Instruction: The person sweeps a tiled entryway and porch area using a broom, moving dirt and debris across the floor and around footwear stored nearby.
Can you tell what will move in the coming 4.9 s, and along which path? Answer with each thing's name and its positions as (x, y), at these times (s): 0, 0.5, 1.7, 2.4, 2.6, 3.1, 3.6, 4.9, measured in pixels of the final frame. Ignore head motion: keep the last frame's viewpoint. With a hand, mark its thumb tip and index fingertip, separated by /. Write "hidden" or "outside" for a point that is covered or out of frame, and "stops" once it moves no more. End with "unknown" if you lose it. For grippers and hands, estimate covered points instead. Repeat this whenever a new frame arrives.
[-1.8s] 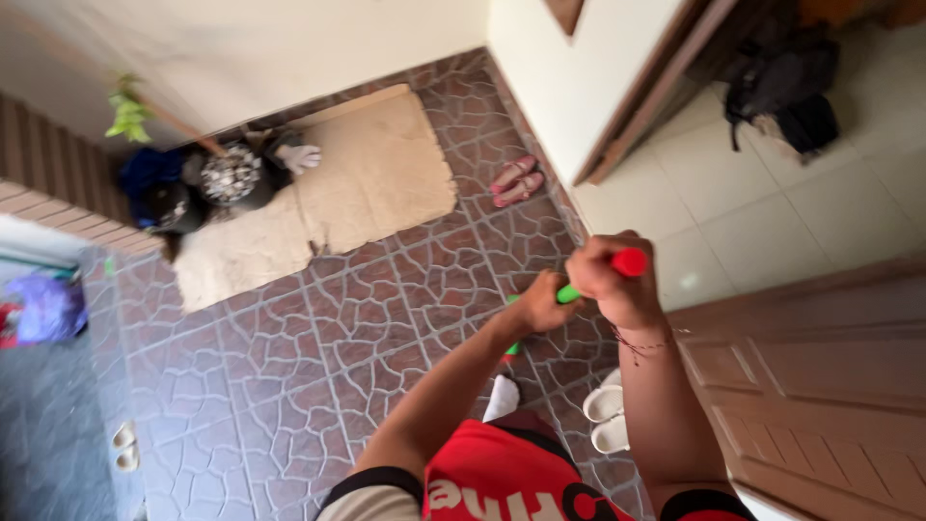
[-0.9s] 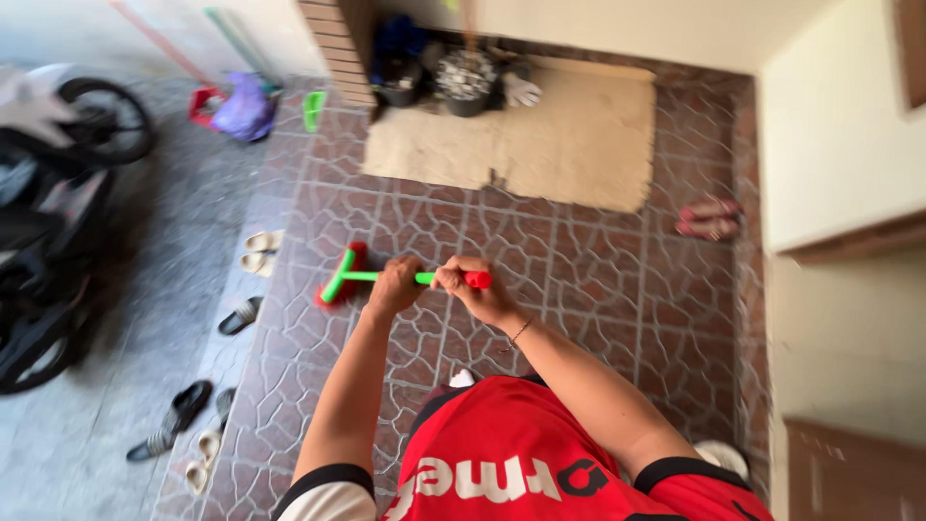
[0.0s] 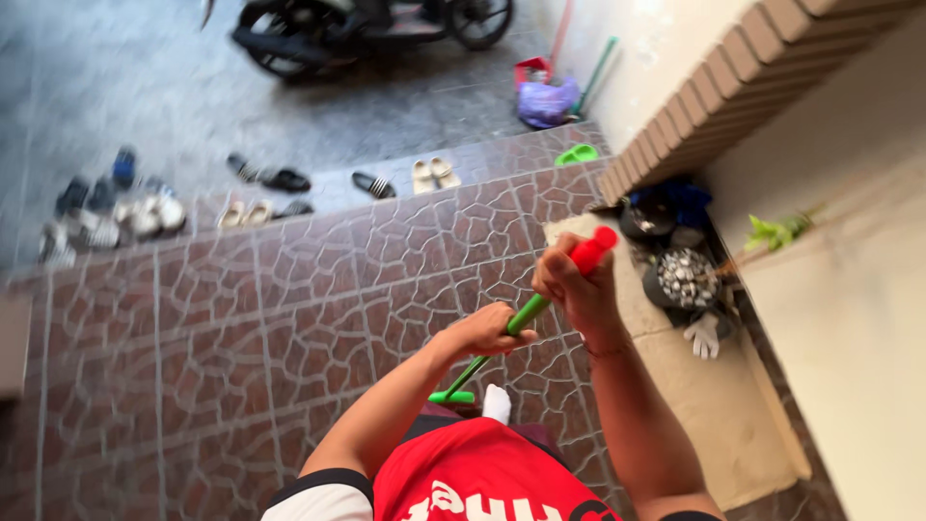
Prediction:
green and red broom: (515, 324) (449, 300) outside (146, 499) (136, 397) (70, 267) outside outside
left hand: (534, 339)/(507, 346) (469, 297)/(458, 304) outside (201, 461)/(207, 466) (192, 368)/(196, 375) (147, 278)/(142, 275) (109, 287)/(97, 284) outside
right hand: (553, 256)/(565, 275) (454, 288)/(475, 294) outside (29, 493)/(64, 489) (29, 396)/(71, 385) outside/(31, 255) outside outside

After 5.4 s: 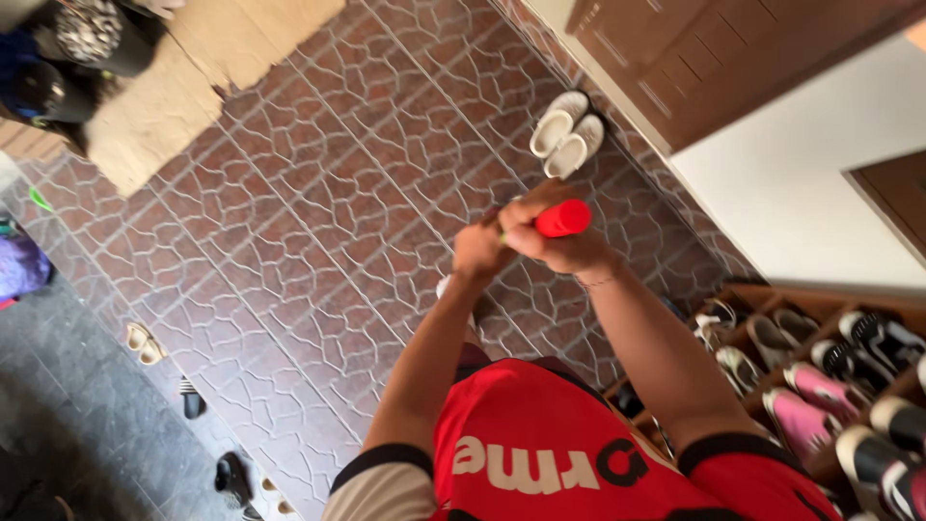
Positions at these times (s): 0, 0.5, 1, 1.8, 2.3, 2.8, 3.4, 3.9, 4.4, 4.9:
green and red broom: (509, 232) (323, 150) outside outside (72, 62) outside outside outside outside outside
left hand: (515, 236)/(508, 220) (337, 157)/(338, 163) outside (300, 19)/(296, 17) (137, 82)/(127, 72) outside outside outside outside outside
right hand: (509, 235)/(523, 237) (349, 120)/(360, 132) outside outside outside outside outside outside outside outside

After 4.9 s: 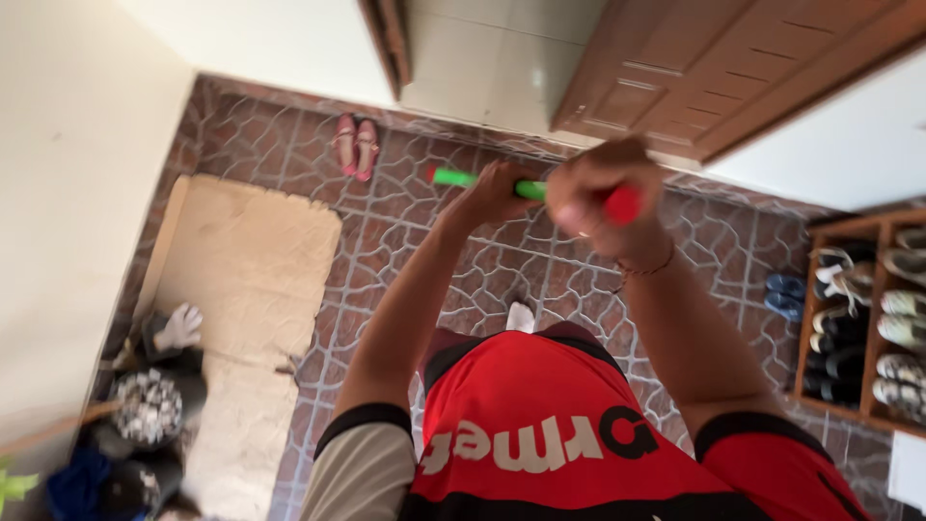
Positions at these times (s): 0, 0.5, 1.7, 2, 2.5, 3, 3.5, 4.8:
green and red broom: (528, 190) (558, 182) outside outside outside (534, 394) (494, 448) outside
left hand: (542, 199)/(536, 190) (552, 213)/(554, 200) outside (534, 505)/(566, 518) outside (515, 369)/(523, 365) (474, 427)/(484, 418) (511, 432)/(555, 442)
right hand: (579, 191)/(599, 211) (567, 220)/(575, 230) outside outside outside (578, 520)/(552, 488) outside outside

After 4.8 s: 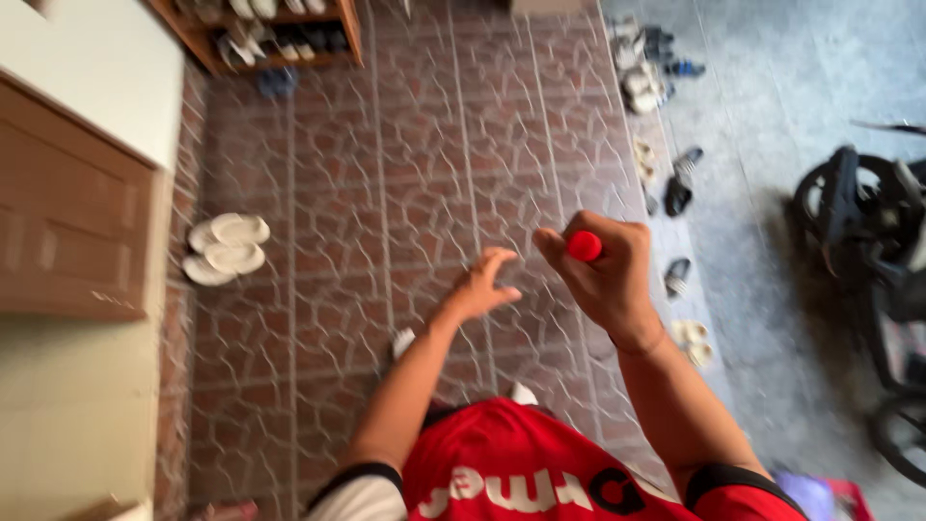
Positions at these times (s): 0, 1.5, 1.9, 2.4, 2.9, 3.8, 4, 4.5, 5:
green and red broom: (583, 246) (597, 309) (678, 223) (657, 171) (458, 171) (621, 23) outside outside (776, 12)
left hand: (512, 288)/(509, 248) (594, 329)/(600, 318) (590, 307)/(604, 271) (614, 247)/(627, 192) (454, 200)/(456, 191) (572, 122)/(586, 90) (605, 105)/(612, 72) (788, 50)/outside (727, 84)/(722, 87)
right hand: (545, 235)/(577, 260) (621, 288)/(630, 317) (633, 253)/(655, 271) (717, 170)/(691, 213) (532, 111)/(535, 141) (593, 78)/(609, 79) (661, 34)/(677, 36) outside outside

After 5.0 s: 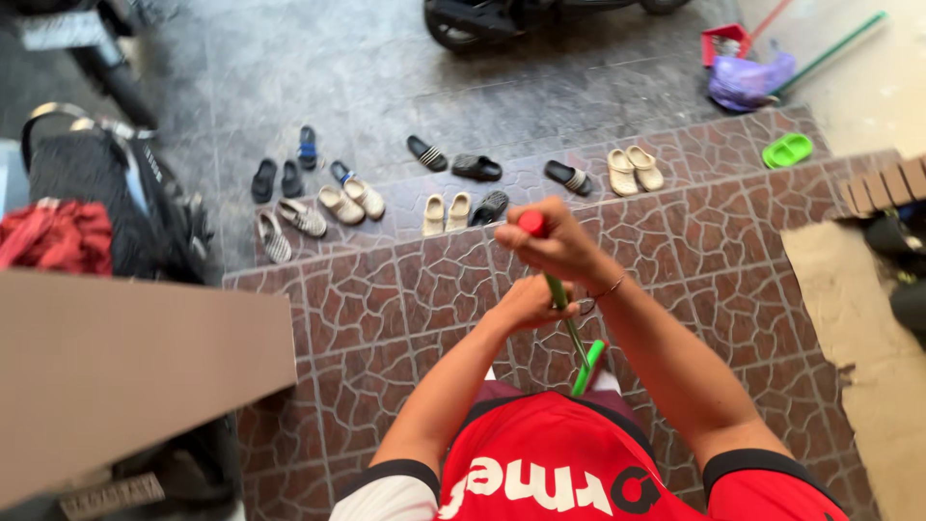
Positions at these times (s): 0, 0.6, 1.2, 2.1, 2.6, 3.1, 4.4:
green and red broom: (558, 300) (489, 264) (727, 400) outside outside outside outside
left hand: (574, 309)/(562, 304) (487, 276)/(493, 259) (675, 385)/(688, 374) outside (908, 423)/(918, 425) (846, 319)/(858, 323) outside
right hand: (502, 233)/(536, 247) (506, 278)/(514, 291) outside outside outside outside outside

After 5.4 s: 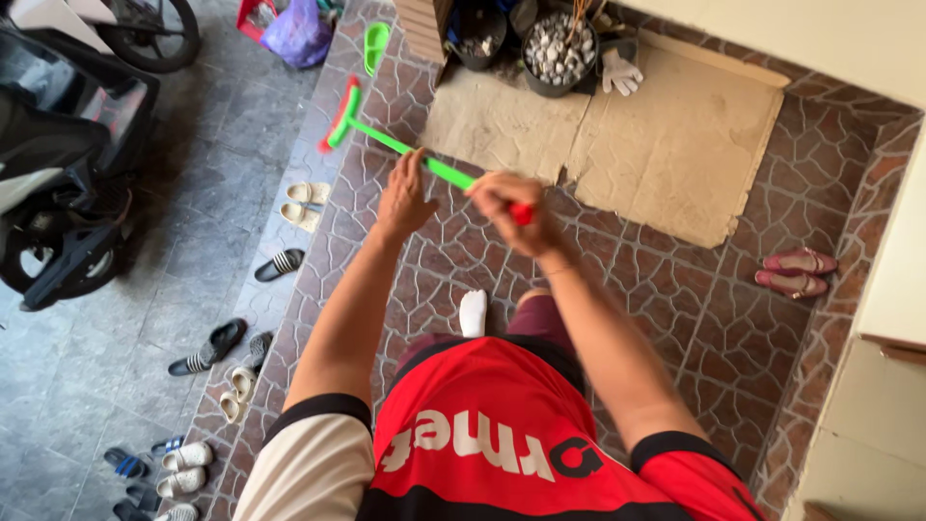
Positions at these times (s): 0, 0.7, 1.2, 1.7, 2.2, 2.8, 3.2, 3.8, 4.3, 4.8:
green and red broom: (425, 162) (828, 224) (720, 213) (560, 179) (426, 134) (748, 427) outside (614, 419) (483, 319) outside
left hand: (434, 204)/(420, 151) (806, 248)/(823, 223) (704, 231)/(709, 222) (555, 192)/(557, 188) (455, 172)/(452, 161) (718, 415)/(713, 396) outside (578, 378)/(577, 364) (482, 297)/(487, 290) outside
right hand: (481, 198)/(476, 206) (908, 225)/(893, 243) (724, 253)/(756, 256) (563, 208)/(588, 210) (534, 177)/(526, 193) outside outside outside (542, 407)/(529, 407) outside

